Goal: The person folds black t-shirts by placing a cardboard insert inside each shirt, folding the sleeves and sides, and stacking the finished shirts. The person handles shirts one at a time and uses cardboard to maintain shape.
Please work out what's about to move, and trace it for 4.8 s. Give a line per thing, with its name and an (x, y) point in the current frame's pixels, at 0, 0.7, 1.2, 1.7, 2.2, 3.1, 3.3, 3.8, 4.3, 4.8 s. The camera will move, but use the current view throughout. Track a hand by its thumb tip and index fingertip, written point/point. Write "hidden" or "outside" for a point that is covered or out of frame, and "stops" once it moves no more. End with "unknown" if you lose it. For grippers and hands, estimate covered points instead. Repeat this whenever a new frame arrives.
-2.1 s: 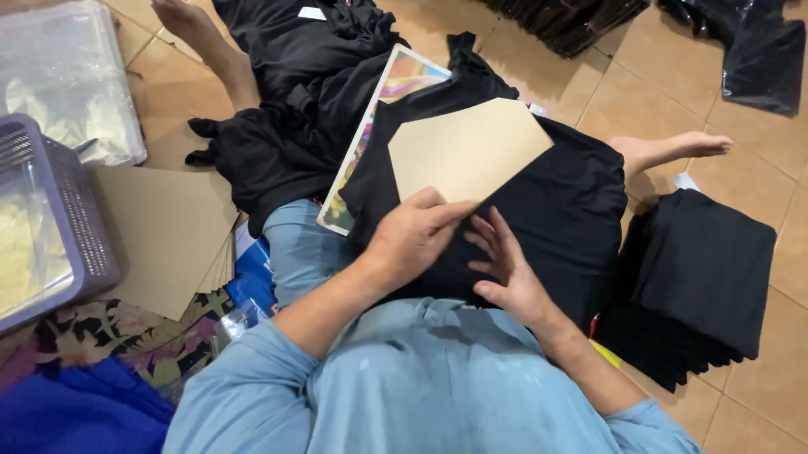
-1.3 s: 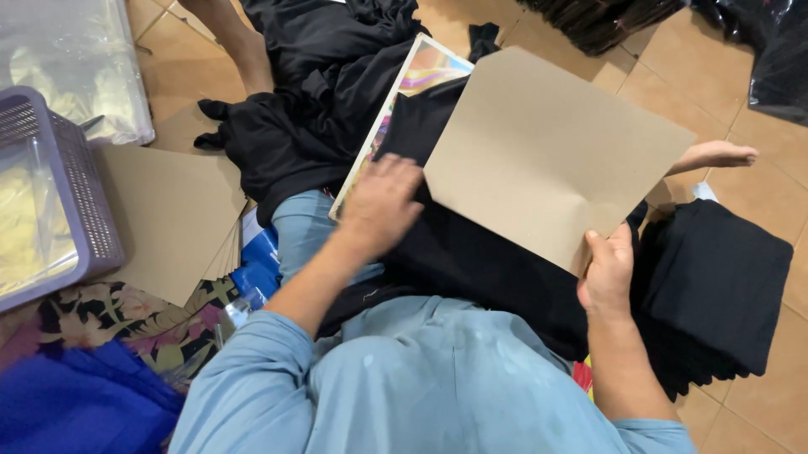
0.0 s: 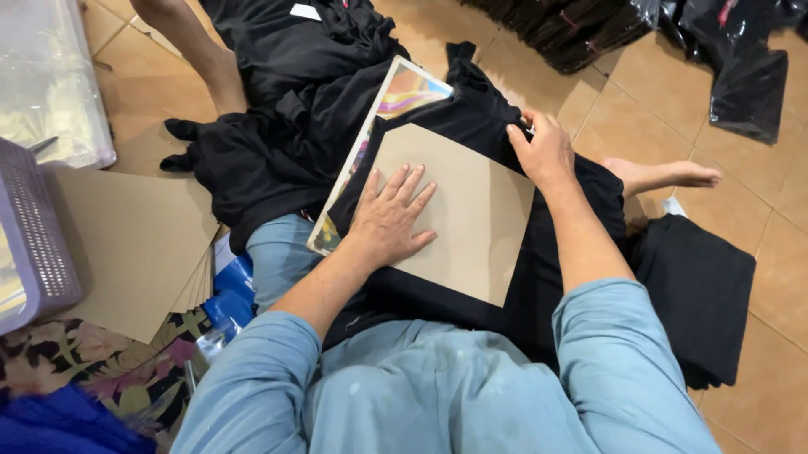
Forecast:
tan cardboard insert: (452, 212) (443, 208) (457, 207) (466, 207) (515, 258) stops
black long-sleeved t-shirt: (530, 246) (520, 231) (521, 162) (533, 144) (525, 222) (587, 256) (597, 262) (594, 268) (566, 258) (558, 256)
left hand: (436, 236)/(433, 186) (434, 236)/(433, 185) (437, 235)/(435, 185) (438, 233)/(437, 184) (417, 212)/(429, 185) (396, 192)/(409, 193) (382, 190)/(396, 190) (383, 190)/(396, 191) (395, 187)/(401, 191) (389, 186)/(400, 191)
right hand: (508, 126)/(522, 115) (536, 88)/(539, 89) (552, 61)/(588, 22) outside (423, 356)/(387, 337) (564, 220)/(575, 206) (609, 246)/(618, 227) (663, 313)/(668, 304) (469, 308)/(463, 303) (401, 303)/(397, 298)

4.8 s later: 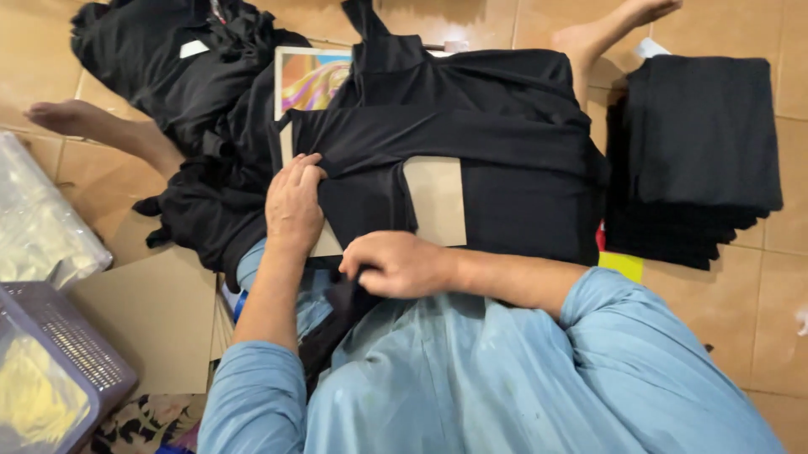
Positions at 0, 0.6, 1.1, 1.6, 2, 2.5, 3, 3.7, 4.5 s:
black long-sleeved t-shirt: (461, 177) (468, 185) (467, 183) (464, 182) (477, 180) (475, 192) (472, 185) (468, 180) (455, 165)
left hand: (308, 178)/(322, 177) (323, 179)/(323, 176) (319, 180)/(320, 175) (317, 187)/(321, 177) (319, 183)/(323, 176) (319, 177)/(322, 174) (319, 173)/(319, 171) (318, 154)/(313, 148) (329, 272)/(318, 264)
right hand: (357, 280)/(350, 277) (605, 170)/(607, 149) (485, 147)/(490, 140) (504, 136)/(503, 128) (694, 129)/(717, 117) (638, 194)/(628, 170) (715, 151)/(726, 147) (628, 140)/(640, 131) (366, 257)/(350, 235)

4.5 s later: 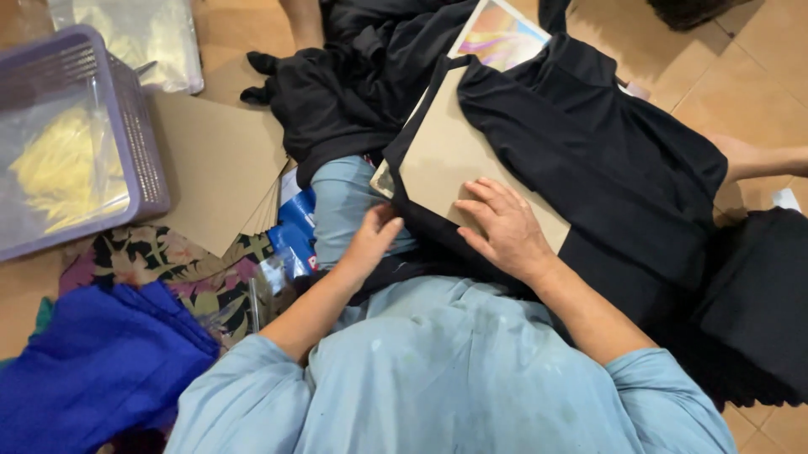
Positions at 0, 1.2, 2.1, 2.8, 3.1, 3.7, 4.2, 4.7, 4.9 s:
black long-sleeved t-shirt: (574, 195) (582, 214) (596, 215) (553, 211) (564, 216) (568, 223) (567, 217) (552, 222) (552, 223)
left hand: (400, 220)/(388, 207) (398, 254)/(407, 248) (421, 197)/(450, 201) (456, 150)/(469, 150) (467, 157)/(475, 156) (477, 180)/(480, 177) (446, 146)/(449, 167) (433, 148)/(440, 173) (432, 146)/(438, 172)
right hand: (457, 228)/(457, 200) (468, 223)/(467, 201) (615, 301)/(614, 270) (721, 275)/(730, 266) (724, 268)/(736, 257) (466, 251)/(457, 239) (591, 216)/(588, 189) (684, 299)/(690, 267) (729, 303)/(746, 273)

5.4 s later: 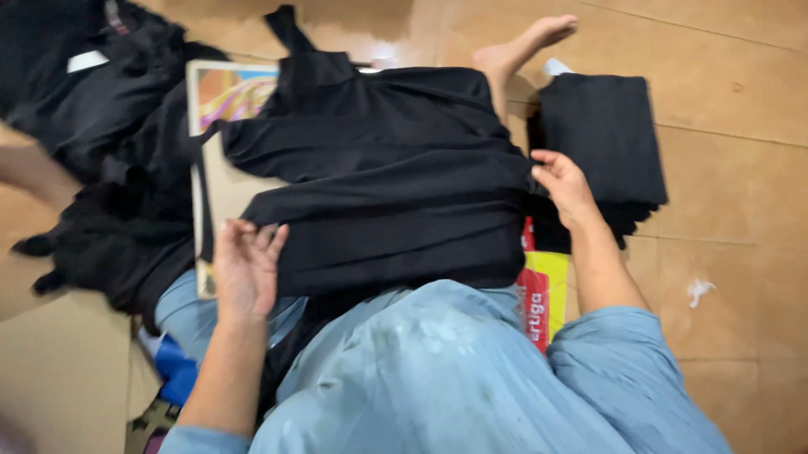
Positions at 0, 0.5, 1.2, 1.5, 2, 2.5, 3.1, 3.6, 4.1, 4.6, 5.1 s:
black long-sleeved t-shirt: (385, 206) (378, 212) (365, 204) (364, 209) (372, 204) (375, 208) (363, 202) (375, 192) (387, 196) (385, 194) (412, 189)
left hand: (227, 223)/(245, 233) (213, 246)/(218, 243) (290, 295)/(307, 277) (260, 250)/(282, 242) (246, 227)/(253, 222) (242, 229)/(247, 224) (252, 230)/(258, 225) (252, 227)/(257, 220) (240, 229)/(250, 229) (268, 261)/(274, 256) (297, 255)/(298, 248)
right hand: (531, 171)/(534, 154) (484, 174)/(477, 163) (350, 253)/(344, 246) (352, 245)/(349, 243) (279, 238)/(266, 220) (320, 167)/(319, 167) (261, 228)/(255, 224) (326, 318)/(325, 319) (327, 268)/(311, 269) (442, 206)/(435, 201) (427, 201)/(433, 205)

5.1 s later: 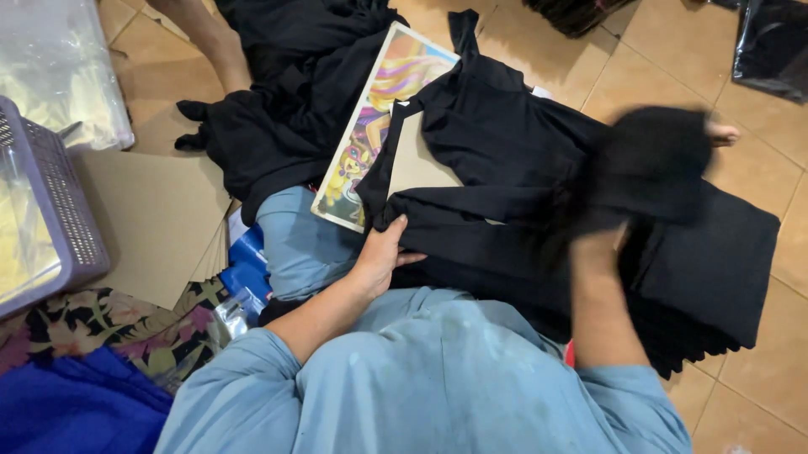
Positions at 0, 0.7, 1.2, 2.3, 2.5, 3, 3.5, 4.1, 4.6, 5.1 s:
black long-sleeved t-shirt: (524, 208) (450, 188) (462, 193) (461, 195) (463, 200) (479, 195) (672, 185) (727, 263) (720, 262) (685, 270)
black long-sleeved t-shirt: hidden hidden hidden hidden hidden (524, 207) (524, 207) (524, 207) (513, 190) (491, 192)
left hand: (406, 214)/(402, 210) (360, 206)/(354, 189) (392, 179)/(386, 176) (357, 225)/(347, 221) (393, 230)/(391, 179) (403, 209)/(405, 164) (432, 222)/(439, 176) (424, 216)/(425, 172) (434, 203)/(444, 178) (388, 167)/(383, 129)
right hand: (525, 226)/(528, 232) (423, 237)/(435, 207) (485, 235)/(491, 232) (532, 231)/(544, 209) (553, 217)/(576, 190) (521, 208)/(518, 204) (716, 243)/(713, 241) (740, 313)/(736, 306) (752, 324)/(774, 335) (525, 207)/(541, 187)

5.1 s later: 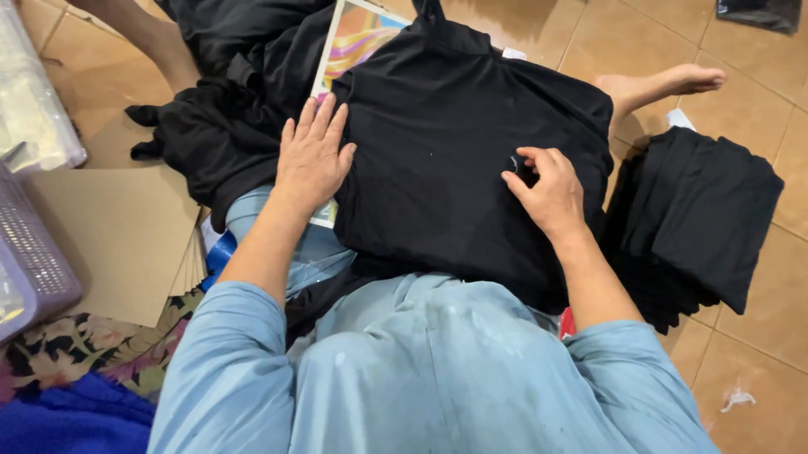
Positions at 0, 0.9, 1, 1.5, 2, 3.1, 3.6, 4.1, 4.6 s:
tan cardboard insert: (114, 242) (114, 242) (114, 242) (116, 244) (117, 246) (239, 141) (513, 146) (557, 155) (618, 134)
black long-sleeved t-shirt: (467, 170) (467, 170) (467, 170) (467, 170) (467, 170) (467, 170) (467, 170) (438, 165) (456, 165)
left hand: (354, 148)/(345, 107) (197, 227)/(164, 212) (209, 276)/(173, 250) (196, 284)/(179, 262) (184, 285)/(183, 270) (204, 231)/(200, 219) (383, 184)/(372, 148) (357, 169)/(350, 158) (351, 155)/(342, 152)
right hand: (505, 175)/(520, 152) (682, 233)/(687, 229) (676, 217)/(668, 234) (566, 184)/(560, 171) (531, 198)/(524, 186) (486, 214)/(497, 147) (555, 201)/(564, 190) (593, 206)/(610, 184) (747, 201)/(742, 151)

